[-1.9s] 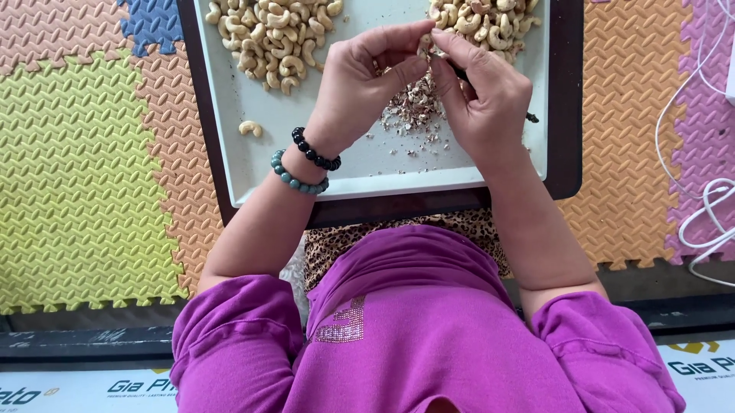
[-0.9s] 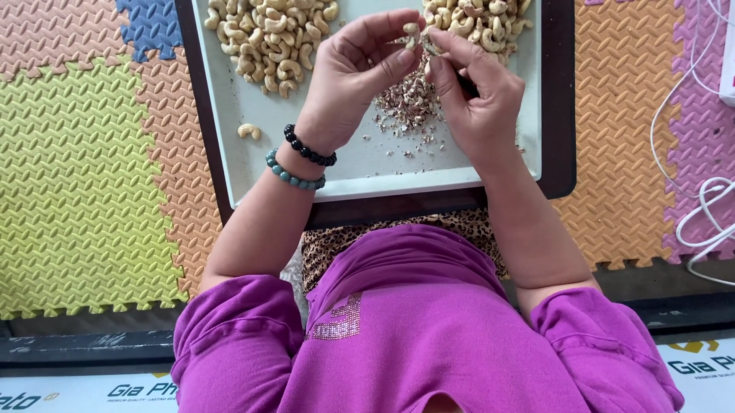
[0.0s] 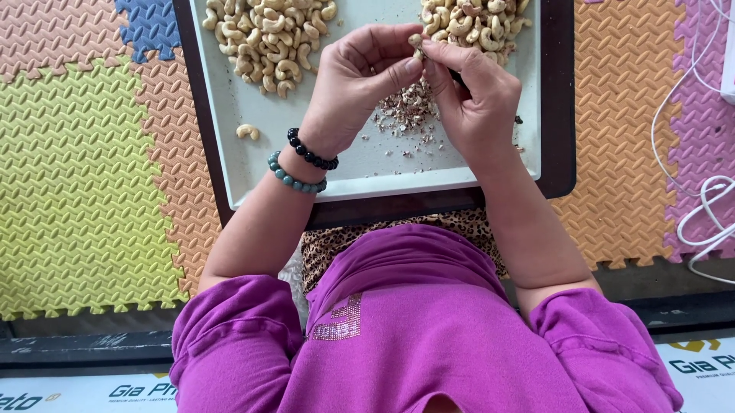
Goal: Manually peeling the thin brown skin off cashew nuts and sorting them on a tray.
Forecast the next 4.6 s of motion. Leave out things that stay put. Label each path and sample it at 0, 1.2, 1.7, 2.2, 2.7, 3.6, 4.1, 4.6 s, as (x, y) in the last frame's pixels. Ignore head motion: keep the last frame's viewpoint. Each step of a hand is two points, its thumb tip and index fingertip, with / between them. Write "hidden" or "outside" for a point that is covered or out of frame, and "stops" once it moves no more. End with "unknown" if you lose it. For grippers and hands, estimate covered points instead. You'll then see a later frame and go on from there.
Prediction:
right hand: (423, 62)/(428, 46) (430, 62)/(435, 32) (422, 65)/(426, 36) (423, 65)/(429, 36) (424, 63)/(429, 48) (422, 66)/(429, 50) (426, 64)/(437, 33) (426, 64)/(433, 40)

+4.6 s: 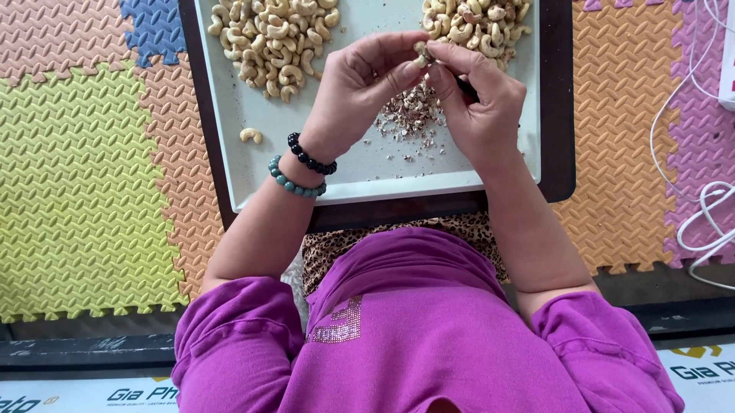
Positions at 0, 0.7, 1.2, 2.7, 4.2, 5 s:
small black-handled peeling knife: (466, 88) (468, 87) (484, 85) (472, 89) stops
right hand: (427, 70)/(434, 46) (430, 69)/(434, 50) (446, 64)/(449, 38) (435, 65)/(440, 41) (432, 67)/(437, 47) (437, 64)/(440, 43)

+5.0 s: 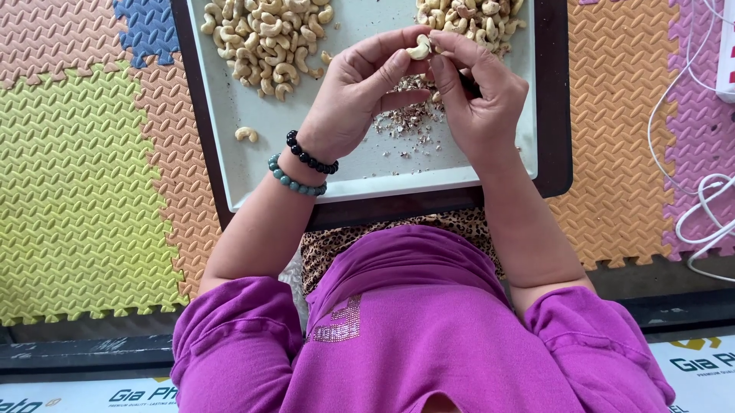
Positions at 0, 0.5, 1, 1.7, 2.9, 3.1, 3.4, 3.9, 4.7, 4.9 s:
cashew nut: (420, 48) (418, 54) (416, 43) (419, 45) (418, 50) (417, 51) (417, 50) (415, 60) stops
left hand: (404, 62)/(421, 30) (402, 60)/(425, 35) (406, 61)/(415, 33) (408, 62)/(416, 41) (414, 74)/(417, 41) (411, 71)/(416, 50) (412, 73)/(415, 39) (413, 80)/(416, 50) (410, 79)/(410, 59) (414, 79)/(410, 62)
right hand: (432, 59)/(434, 39) (436, 61)/(440, 42) (426, 63)/(430, 42) (429, 61)/(431, 37) (418, 75)/(427, 51) (423, 66)/(426, 52) (425, 71)/(434, 39) (414, 85)/(428, 49) (416, 71)/(415, 53) (418, 67)/(419, 50)

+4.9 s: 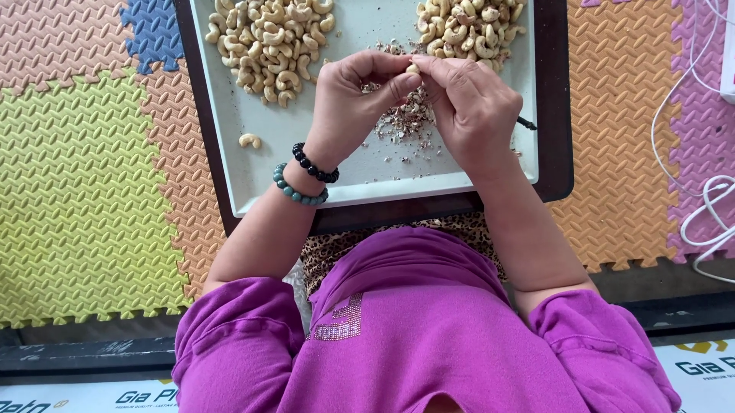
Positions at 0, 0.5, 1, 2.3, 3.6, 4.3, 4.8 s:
cashew nut: (412, 70) (420, 55) (413, 55) (415, 47) (414, 54) stops
left hand: (414, 84)/(410, 67) (408, 71)/(414, 55) (409, 78)/(413, 40) (408, 69)/(409, 30) (409, 75)/(410, 40) (406, 74)/(411, 51) (395, 62)/(409, 46)
right hand: (418, 73)/(418, 56) (423, 76)/(430, 42) (419, 82)/(427, 46) (420, 76)/(427, 43) (422, 74)/(428, 47) (423, 71)/(422, 55) (421, 76)/(425, 49)

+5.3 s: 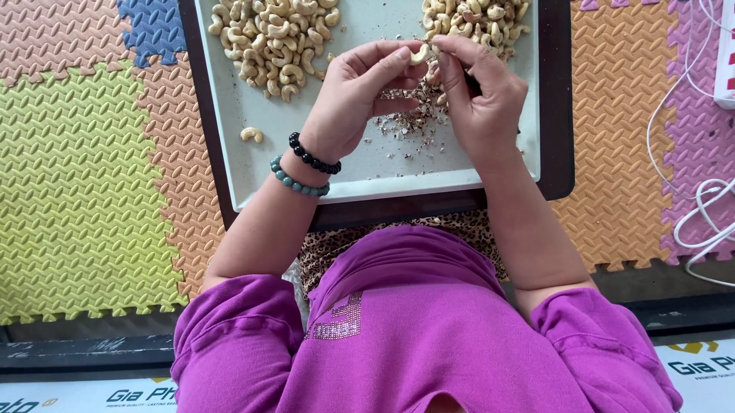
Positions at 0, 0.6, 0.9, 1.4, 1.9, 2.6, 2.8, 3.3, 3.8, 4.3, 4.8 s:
small black-handled peeling knife: (473, 86) (494, 85) (495, 86) (487, 88) (467, 95) (472, 91) (464, 90) stops
cashew nut: hidden hidden hidden (425, 43) (426, 51) (420, 55) (420, 57) (415, 45) stops
left hand: (403, 57)/(418, 45) (313, 5)/outside (412, 61)/(418, 40) (418, 63)/(424, 33) (414, 71)/(427, 41) (412, 64)/(425, 55) (410, 68)/(425, 51) (414, 66)/(417, 23) (414, 65)/(424, 34) (410, 65)/(427, 43) (412, 65)/(423, 38)
right hand: (435, 59)/(438, 40) (463, 51)/(467, 31) (464, 51)/(474, 27) (451, 58)/(467, 22) (424, 78)/(436, 38) (427, 61)/(426, 43) (427, 59)/(426, 41) (427, 70)/(429, 41) (426, 67)/(430, 44) (422, 68)/(426, 56) (420, 72)/(425, 46)

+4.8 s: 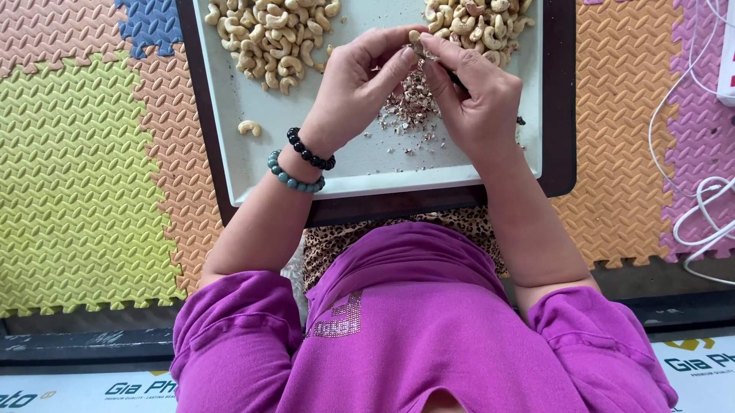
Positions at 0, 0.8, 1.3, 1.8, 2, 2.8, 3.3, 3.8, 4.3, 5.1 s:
left hand: (413, 60)/(424, 32) (408, 57)/(425, 34) (411, 62)/(426, 42) (410, 60)/(419, 53) (408, 60)/(417, 54) (402, 47)/(420, 27) (406, 49)/(424, 29) (410, 51)/(422, 24) (417, 65)/(420, 21) (419, 67)/(424, 23)

